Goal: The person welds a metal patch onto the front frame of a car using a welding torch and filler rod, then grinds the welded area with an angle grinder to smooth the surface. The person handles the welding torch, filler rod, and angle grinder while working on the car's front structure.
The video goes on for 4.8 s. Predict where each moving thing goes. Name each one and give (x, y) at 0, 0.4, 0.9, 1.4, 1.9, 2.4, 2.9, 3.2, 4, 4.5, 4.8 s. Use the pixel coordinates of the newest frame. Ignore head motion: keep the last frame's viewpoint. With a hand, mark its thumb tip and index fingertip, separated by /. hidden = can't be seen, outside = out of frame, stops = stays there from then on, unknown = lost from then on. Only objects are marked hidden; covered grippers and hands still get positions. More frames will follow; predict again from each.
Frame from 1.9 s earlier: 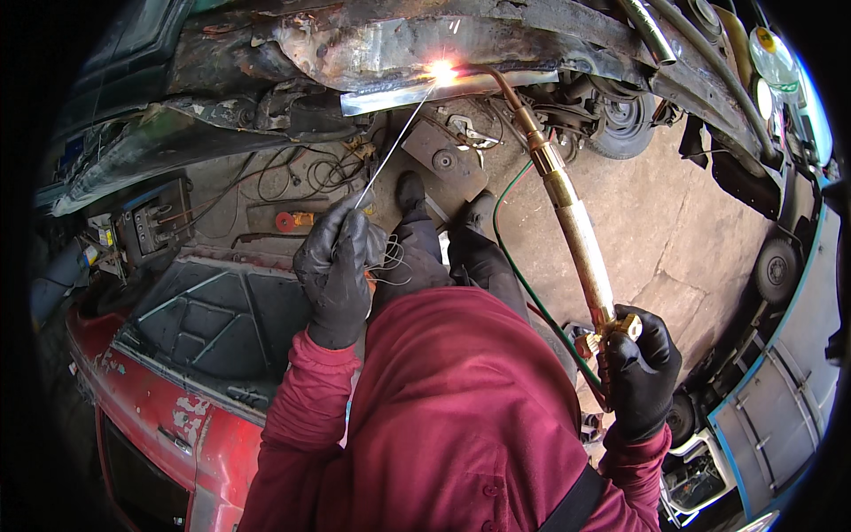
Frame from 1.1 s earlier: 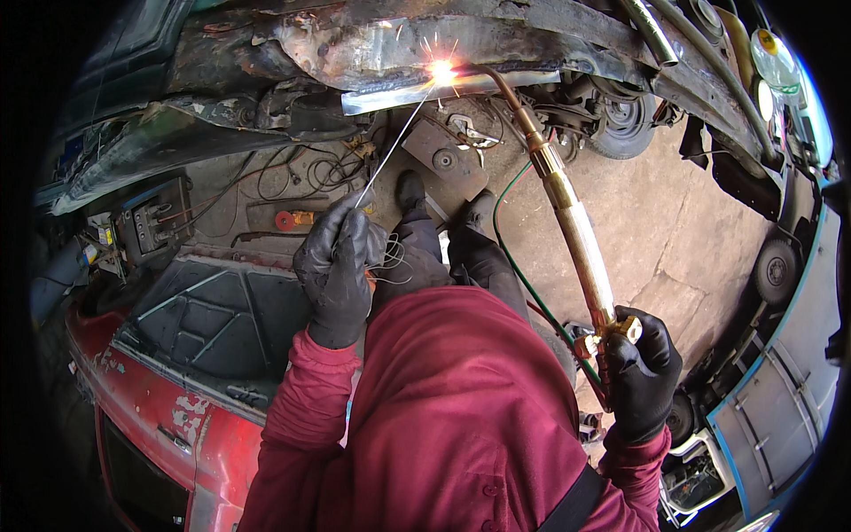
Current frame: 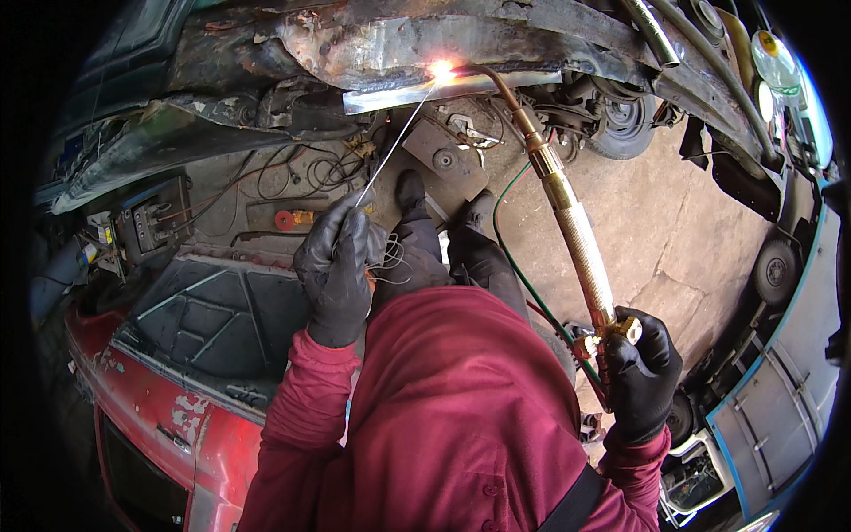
brass welding torch: (573, 215) (572, 214) (571, 213) (570, 213) (555, 230) (610, 276) (769, 250) (792, 190) (835, 220) (781, 67) outside
coiled wire filler rod: (362, 199) (361, 198) (358, 197) (357, 197) (345, 209) (267, 294) (103, 432) hidden outside hidden hidden
left hand: (353, 215)/(366, 191) (351, 216)/(365, 191) (349, 215)/(360, 187) (347, 216)/(360, 189) (332, 232)/(344, 208) (235, 379)/(249, 326) unknown
right hand: (611, 343)/(617, 319) (610, 343)/(616, 316) (611, 342)/(616, 318) (612, 341)/(617, 317) (604, 347)/(607, 322) (633, 405)/(644, 369) (725, 398)/(694, 330) (760, 301)/(735, 279) (789, 321)/(806, 284) (800, 194)/(800, 165) (760, 109)/(760, 83)

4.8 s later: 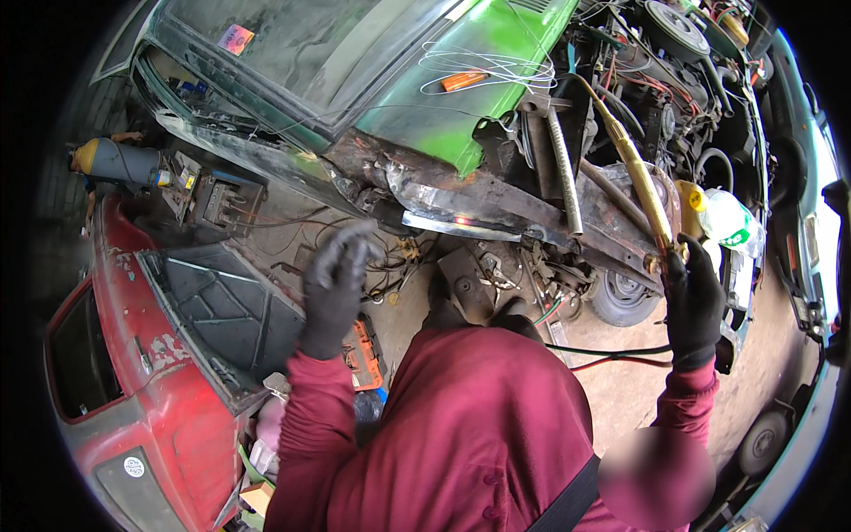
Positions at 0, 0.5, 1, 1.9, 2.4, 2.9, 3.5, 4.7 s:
brass welding torch: (636, 173) (605, 159) (610, 157) (606, 167) stops
left hand: (360, 243)/(369, 227) (398, 330)/(399, 334) (386, 351)/(384, 353) (358, 342)/(363, 337) (365, 342)/(367, 333) (342, 282)/(348, 286) (324, 301)/(328, 307) (346, 332)/(351, 337)
right hand: (672, 260)/(682, 239) (650, 215)/(654, 204) (645, 219)/(656, 189) (652, 241)/(686, 219) (527, 354)/(557, 329) (455, 355)/(472, 338) (427, 348)/(444, 335) (434, 354)/(449, 340)

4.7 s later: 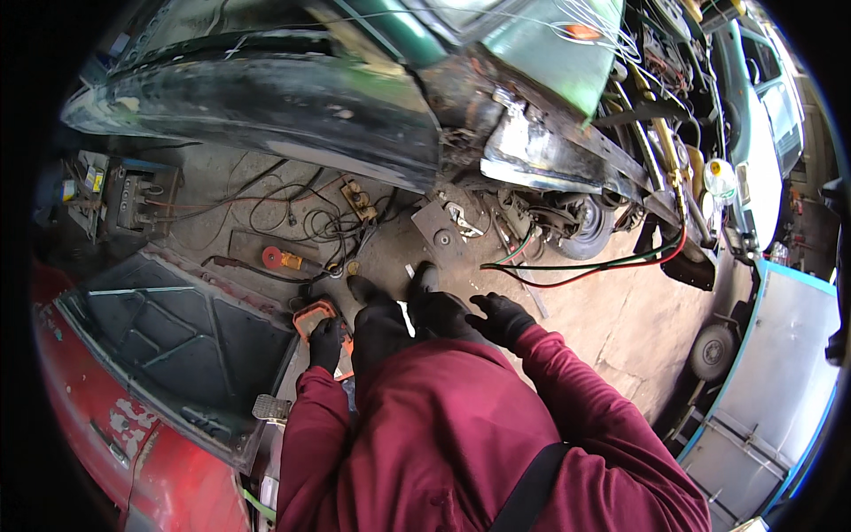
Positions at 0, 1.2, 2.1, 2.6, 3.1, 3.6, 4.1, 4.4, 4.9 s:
orange angle grinder: (290, 261) (294, 262) (276, 279) (305, 293) (339, 273) (487, 293) (510, 282) (495, 266) (395, 171)
left hand: (334, 321)/(339, 325) (318, 259)/(307, 276) (317, 301)/(308, 294) (332, 342)/(316, 297) (284, 340)/(310, 283) (398, 329)/(410, 272) (425, 324)/(437, 255) (410, 304)/(435, 232) (335, 199)/(390, 126)
right hand: (467, 319)/(473, 301) (442, 274)/(446, 250) (386, 321)/(370, 287) (352, 331)/(342, 237) (313, 310)/(353, 225) (469, 289)/(469, 268) (517, 272)/(504, 272) (510, 275)/(481, 264) (458, 202)/(407, 198)

